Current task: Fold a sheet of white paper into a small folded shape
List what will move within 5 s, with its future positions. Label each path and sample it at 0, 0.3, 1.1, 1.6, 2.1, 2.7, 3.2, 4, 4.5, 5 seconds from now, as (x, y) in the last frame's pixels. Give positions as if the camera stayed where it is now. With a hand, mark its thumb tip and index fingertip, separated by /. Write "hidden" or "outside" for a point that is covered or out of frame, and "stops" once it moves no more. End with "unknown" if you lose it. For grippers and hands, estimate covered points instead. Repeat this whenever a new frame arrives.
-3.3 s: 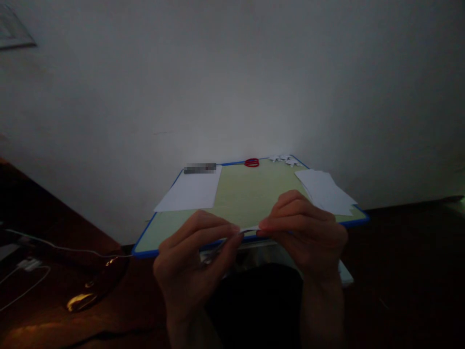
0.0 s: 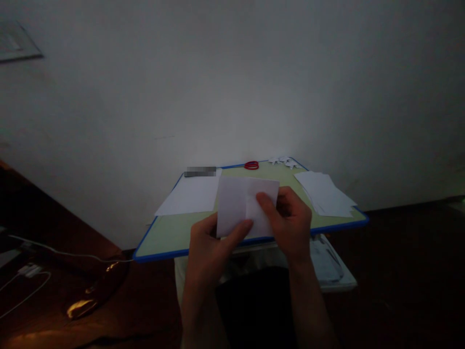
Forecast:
small folded white paper: (247, 207) (250, 209) (247, 218) (236, 221) (244, 214) (245, 217) (247, 230) (245, 215) (250, 212) (244, 216)
left hand: (252, 220)/(247, 218) (248, 221)/(246, 221) (224, 215)/(228, 207) (225, 213)/(219, 191) (237, 219)/(243, 208) (234, 221)/(240, 213) (235, 230)/(238, 227) (227, 208)/(224, 201) (244, 208)/(232, 194) (236, 210)/(230, 190)
right hand: (257, 196)/(262, 205) (254, 202)/(262, 197) (258, 213)/(256, 212) (257, 228)/(245, 218) (255, 213)/(253, 205) (256, 219)/(258, 212) (257, 225)/(258, 218) (235, 231)/(240, 187) (260, 201)/(242, 188) (266, 204)/(253, 179)

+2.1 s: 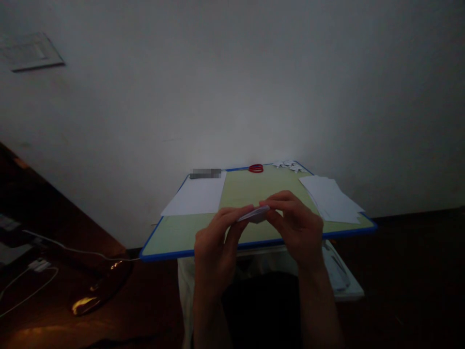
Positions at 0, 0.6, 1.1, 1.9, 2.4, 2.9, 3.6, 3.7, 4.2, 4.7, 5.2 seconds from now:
small folded white paper: (254, 213) (256, 216) (258, 228) (254, 215) (258, 212) (253, 216) (253, 202) (255, 202) (263, 211) (249, 207) (223, 207)
left hand: (246, 219)/(253, 208) (243, 221)/(251, 212) (246, 228)/(250, 225) (236, 208)/(233, 201) (253, 209)/(240, 194) (246, 210)/(239, 190) (243, 208)/(243, 186) (247, 210)/(247, 185) (259, 216)/(267, 189) (248, 205)/(247, 189) (208, 203)/(221, 185)
right hand: (264, 213)/(263, 205) (266, 219)/(269, 211) (267, 224)/(270, 217) (244, 230)/(250, 187) (269, 202)/(251, 189) (275, 205)/(261, 181) (254, 205)/(254, 197) (257, 202)/(256, 200) (268, 199)/(268, 202) (262, 208)/(262, 188) (241, 225)/(237, 200)

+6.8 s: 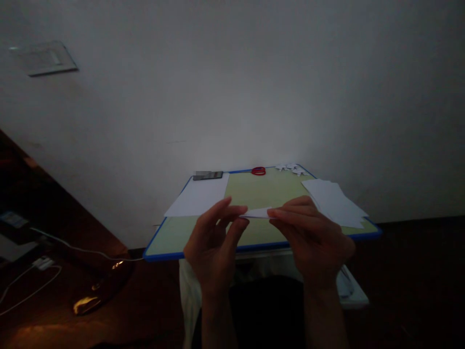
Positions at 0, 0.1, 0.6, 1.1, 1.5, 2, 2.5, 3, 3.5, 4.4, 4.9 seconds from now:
small folded white paper: (257, 213) (257, 214) (258, 211) (260, 220) (254, 216) (252, 219) (223, 219) (248, 221) (252, 225) (255, 223) (252, 218)
left hand: (244, 218)/(236, 205) (244, 218)/(244, 212) (245, 223)/(249, 220) (248, 227)/(255, 220) (245, 224)/(255, 226) (244, 221)/(253, 223) (209, 228)/(210, 227) (242, 223)/(250, 229) (240, 223)/(246, 230) (245, 221)/(244, 222) (237, 219)/(234, 218)
right hand: (271, 217)/(275, 213) (270, 217)/(275, 213) (271, 219)/(280, 217) (269, 222)/(283, 220) (263, 224)/(264, 219) (255, 220)/(257, 220) (301, 206)/(304, 207) (251, 224)/(250, 225) (264, 220)/(264, 227) (273, 214)/(271, 215) (260, 221)/(256, 220)

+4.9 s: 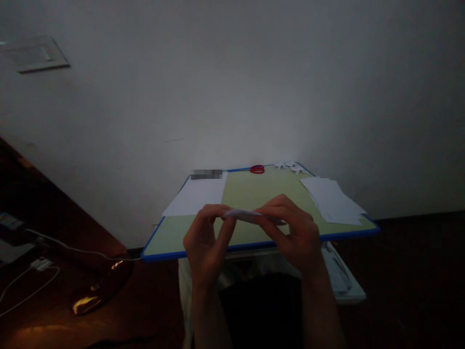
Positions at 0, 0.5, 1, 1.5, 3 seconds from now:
small folded white paper: (249, 216) (254, 221) (260, 223) (255, 231) (252, 218)
left hand: (233, 218)/(230, 216) (247, 223)/(249, 223) (250, 221)/(253, 223) (242, 225)/(243, 228) (239, 223)/(242, 217)
right hand: (257, 219)/(253, 218) (255, 220)/(251, 222) (255, 219)/(253, 220) (262, 224)/(262, 231) (262, 221)/(263, 219)

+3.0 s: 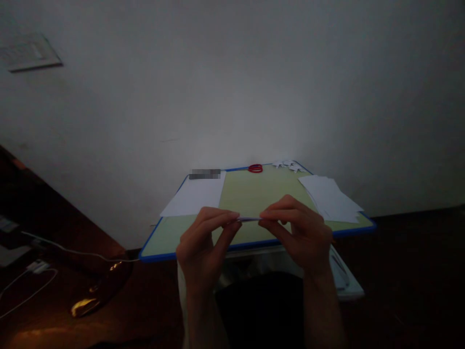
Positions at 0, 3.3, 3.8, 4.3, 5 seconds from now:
small folded white paper: (249, 219) (239, 243) (240, 241) (232, 233) (234, 226)
left hand: (237, 224)/(239, 219) (227, 244)/(227, 246) (228, 242)/(228, 243) (223, 238)/(219, 240) (225, 231)/(224, 232)

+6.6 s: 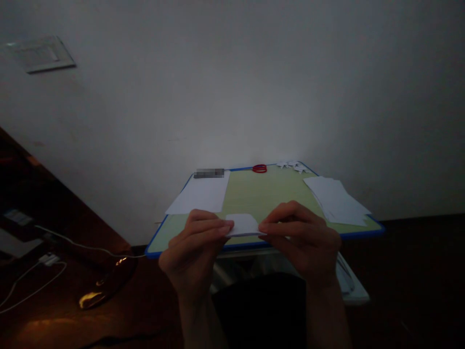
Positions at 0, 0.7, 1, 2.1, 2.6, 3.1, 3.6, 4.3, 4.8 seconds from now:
small folded white paper: (243, 225) (246, 224) (245, 224) (256, 229) (252, 215) (253, 217) (251, 216) (257, 227) (251, 229)
left hand: (231, 235)/(231, 233) (242, 230)/(248, 225) (239, 231)/(243, 229) (243, 216)/(246, 204) (264, 229)/(250, 191) (254, 237)/(248, 200) (256, 231)/(246, 199) (245, 225)/(244, 227) (241, 222)/(243, 230)
right hand: (260, 233)/(260, 229) (253, 230)/(251, 226) (253, 229)/(249, 228) (266, 210)/(265, 215) (260, 213)/(259, 207) (249, 231)/(249, 197) (253, 227)/(249, 209) (251, 229)/(248, 225) (253, 222)/(256, 228)

